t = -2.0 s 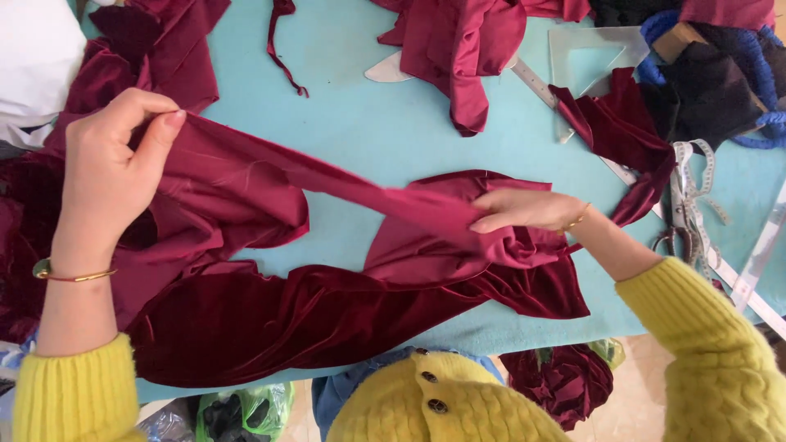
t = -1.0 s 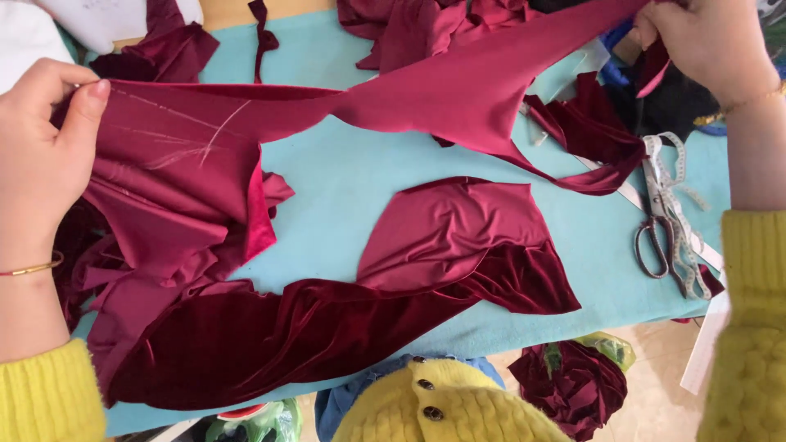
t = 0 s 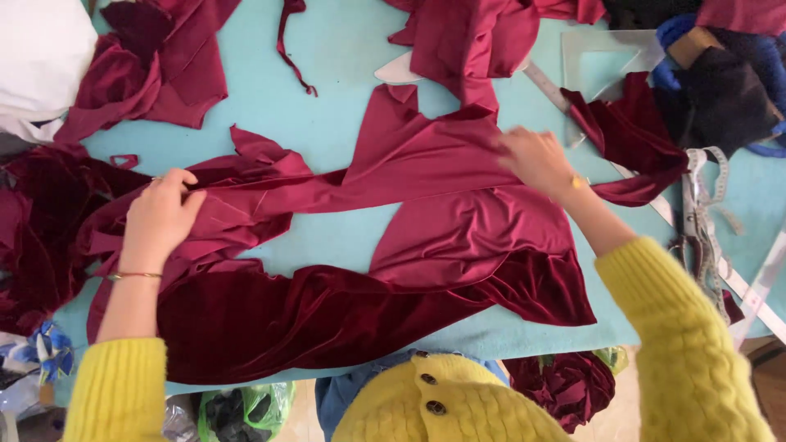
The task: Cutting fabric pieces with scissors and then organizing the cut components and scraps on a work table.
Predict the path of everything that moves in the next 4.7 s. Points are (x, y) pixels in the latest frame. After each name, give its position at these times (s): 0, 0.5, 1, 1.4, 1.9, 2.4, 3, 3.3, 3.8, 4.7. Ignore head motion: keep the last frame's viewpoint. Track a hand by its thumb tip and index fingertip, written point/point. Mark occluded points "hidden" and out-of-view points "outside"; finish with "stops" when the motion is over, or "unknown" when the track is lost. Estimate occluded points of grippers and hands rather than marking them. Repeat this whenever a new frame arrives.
long irregular burgundy fabric offcut: (338, 190) (358, 185) (371, 182) (350, 182) (319, 184) (300, 193) (281, 117) (338, 224) (352, 209) (368, 234)
left hand: (200, 194)/(191, 187) (311, 207)/(324, 201) (299, 206)/(305, 211) (157, 218)/(165, 201) (257, 178)/(260, 174) (374, 170)/(371, 171) (232, 109)/(226, 145) (289, 254)/(290, 252) (367, 243)/(365, 228) (347, 271)/(343, 271)
right hand: (498, 159)/(493, 143) (602, 205)/(600, 193) (640, 222)/(644, 207) (620, 218)/(634, 196) (565, 163)/(570, 140) (538, 155)/(543, 147) (579, 93)/(571, 78) (499, 227)/(505, 201) (514, 236)/(521, 224) (593, 269)/(587, 266)

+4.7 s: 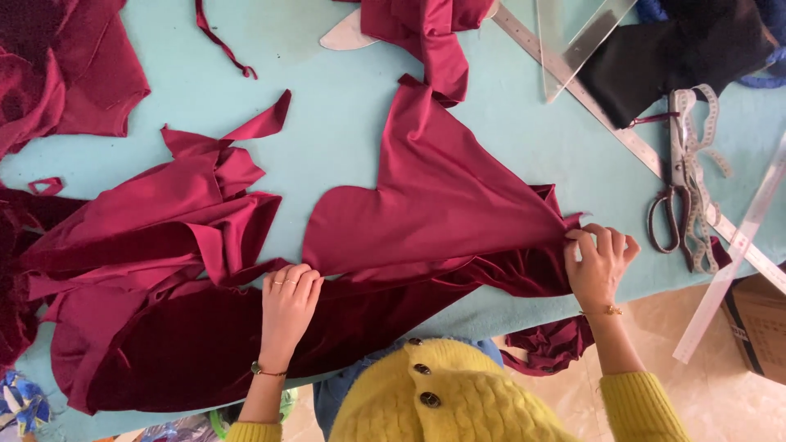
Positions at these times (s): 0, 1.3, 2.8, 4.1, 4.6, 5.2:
long irregular burgundy fabric offcut: (338, 233) (278, 201) (277, 211) (270, 212) (247, 190) (215, 278)
left hand: (321, 276)/(316, 277) (246, 269)/(248, 262) (322, 273)/(323, 274) (218, 250)/(210, 246) (52, 216)/(35, 216) (158, 115)/(156, 158)
right hand: (579, 238)/(573, 237) (515, 127)/(508, 129) (439, 272)/(427, 211) (369, 193)/(357, 164) (429, 82)/(425, 85) (385, 145)/(358, 78)

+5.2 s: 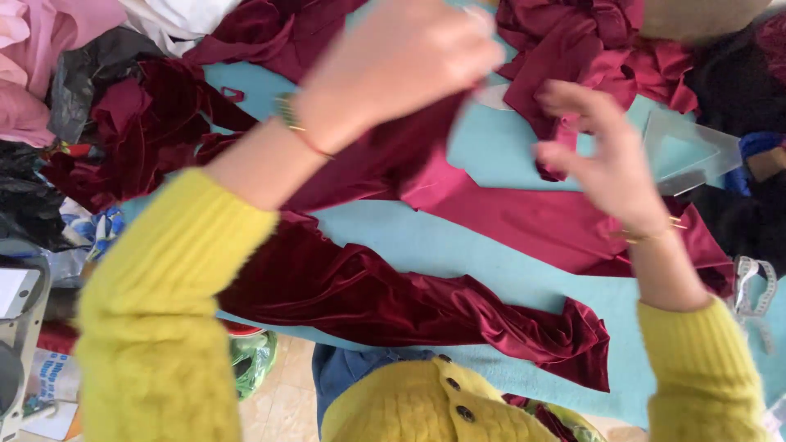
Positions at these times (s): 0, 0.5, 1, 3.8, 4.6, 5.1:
long irregular burgundy fabric offcut: (411, 166) (460, 182) (462, 211) (412, 82) (384, 95) (427, 134)
left hand: (464, 50)/(450, 70) (431, 140)/(430, 123) (361, 189)/(351, 169) unknown
right hand: (544, 147)/(554, 96) (685, 176)/(647, 154) (624, 249)/(613, 275) (695, 58)/(699, 42) outside (444, 294)/(431, 269)

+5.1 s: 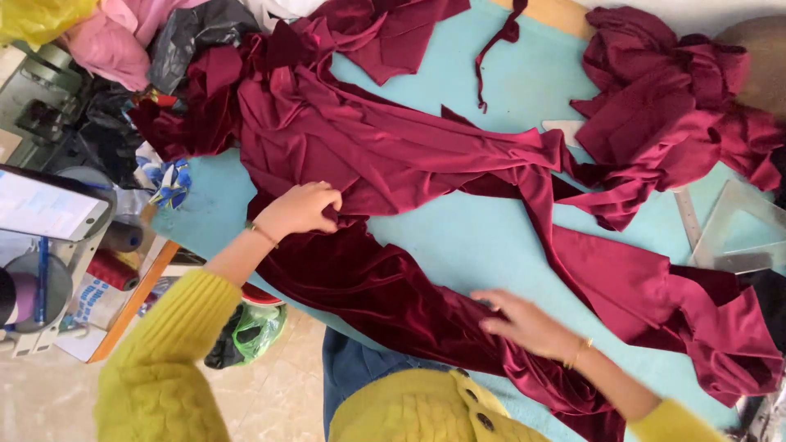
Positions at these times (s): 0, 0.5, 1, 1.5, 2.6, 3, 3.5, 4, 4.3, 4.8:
large burgundy velvet panel: (405, 301) (435, 252) (464, 237) (438, 210) (454, 240) (508, 157) (484, 164) (456, 172) (428, 187) (430, 194)
left hand: (334, 230)/(334, 209) (268, 141)/(269, 138) (350, 100)/(347, 105) (284, 75)/(281, 69) (394, 185)/(392, 168) (390, 103)/(383, 97) unknown
right hand: (484, 322)/(475, 293) (638, 339)/(639, 337) (492, 328)/(502, 304) (669, 400)/(663, 378) (635, 299)/(640, 300) (733, 246)/(728, 228) unknown

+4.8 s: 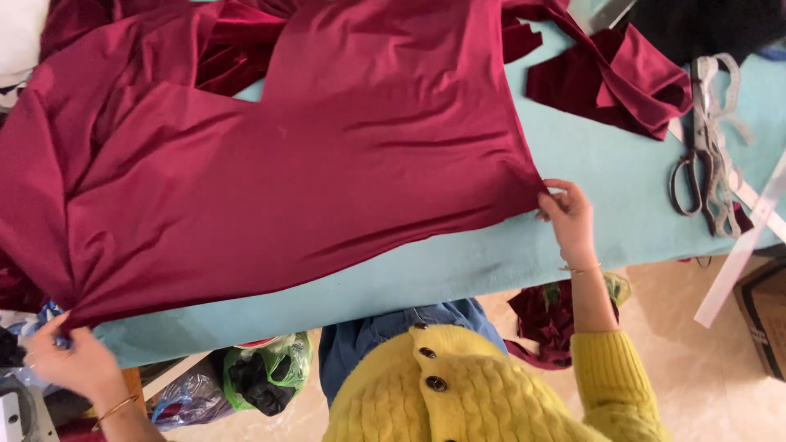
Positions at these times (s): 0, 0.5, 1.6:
left hand: (74, 330)/(64, 312) (78, 356)/(73, 328) (337, 288)/(338, 285)
right hand: (541, 197)/(542, 186) (543, 211)/(542, 209) (454, 257)/(453, 252)

